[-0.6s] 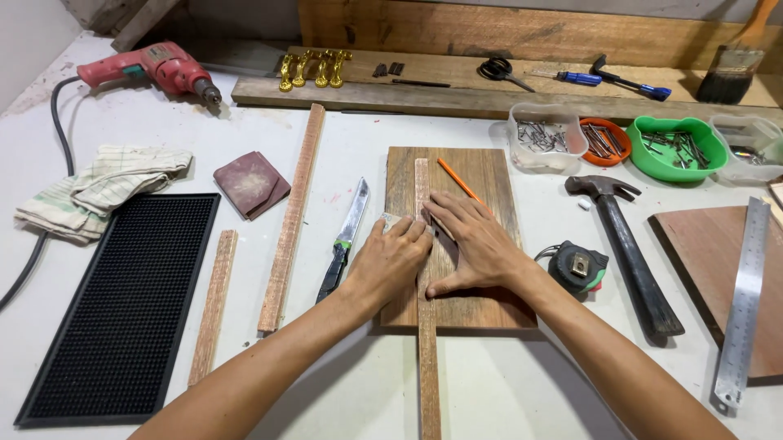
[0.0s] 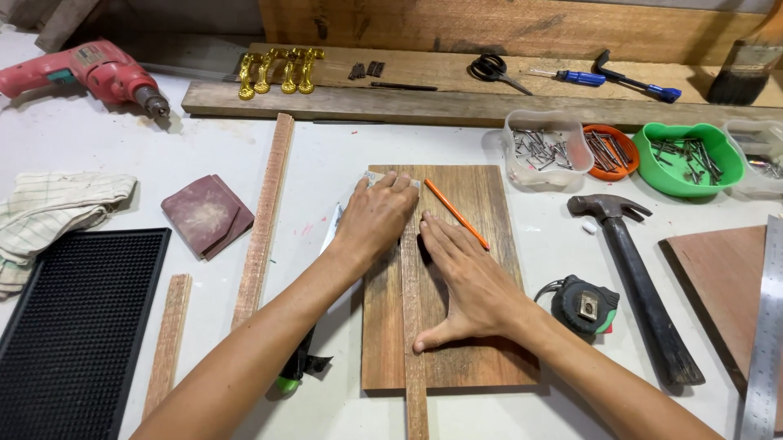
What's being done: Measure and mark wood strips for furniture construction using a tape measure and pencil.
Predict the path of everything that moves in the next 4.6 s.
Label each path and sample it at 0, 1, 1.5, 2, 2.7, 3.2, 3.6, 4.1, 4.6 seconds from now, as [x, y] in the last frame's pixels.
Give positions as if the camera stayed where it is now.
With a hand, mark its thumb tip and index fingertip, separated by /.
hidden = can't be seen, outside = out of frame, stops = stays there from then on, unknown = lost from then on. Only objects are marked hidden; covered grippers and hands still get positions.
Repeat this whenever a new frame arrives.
long thin wood strip: [412, 325] [413, 392] [410, 325] [412, 402] [413, 391] [409, 336] [410, 399] [414, 425] [414, 425]
folded sandpaper with pale backing: [389, 181] [384, 245] [388, 183] [381, 237] [382, 233] [388, 178] [383, 224] [431, 227] [497, 250]
left hand: [395, 195]/[407, 196] [404, 292]/[410, 279] [400, 201]/[407, 195] [400, 279]/[411, 268] [403, 271]/[405, 264] [397, 192]/[403, 198] [399, 263]/[410, 253] [434, 269]/[439, 257] [514, 269]/[518, 261]
right hand: [415, 351]/[429, 223] [419, 348]/[427, 228] [413, 350]/[429, 219] [415, 354]/[425, 230] [418, 349]/[428, 228] [414, 347]/[428, 223] [414, 347]/[426, 230] [449, 311]/[456, 252] [533, 295]/[539, 273]

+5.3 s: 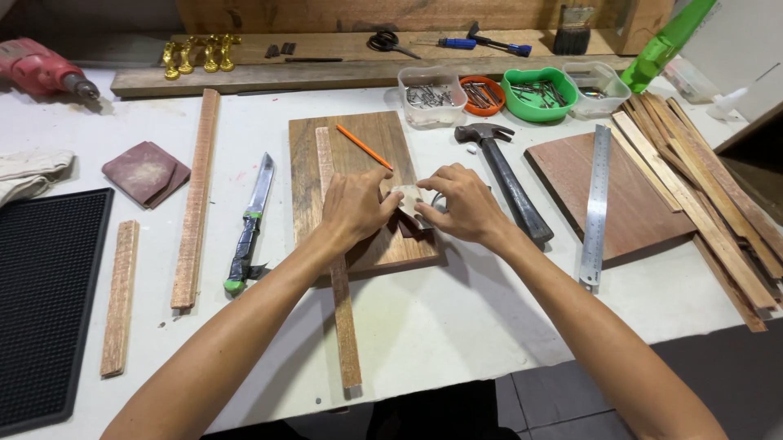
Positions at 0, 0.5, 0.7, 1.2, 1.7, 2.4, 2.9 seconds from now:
long thin wood strip: [338, 254] [342, 244] [338, 236] [311, 223] [318, 218] [324, 196] [317, 146]
folded sandpaper with pale backing: [412, 205] [425, 222] [430, 228] stops
left hand: [402, 197]/[391, 176] [354, 211]/[333, 209] [354, 209]/[335, 208] [323, 191]/[314, 196] [325, 184]/[321, 187] [344, 229]/[329, 177] [335, 183]/[324, 136]
right hand: [419, 209]/[422, 189] [365, 209]/[348, 192] [368, 204]/[345, 185] [341, 198]/[315, 168] [343, 207]/[329, 176] [345, 245]/[340, 161] [341, 200]/[331, 124]

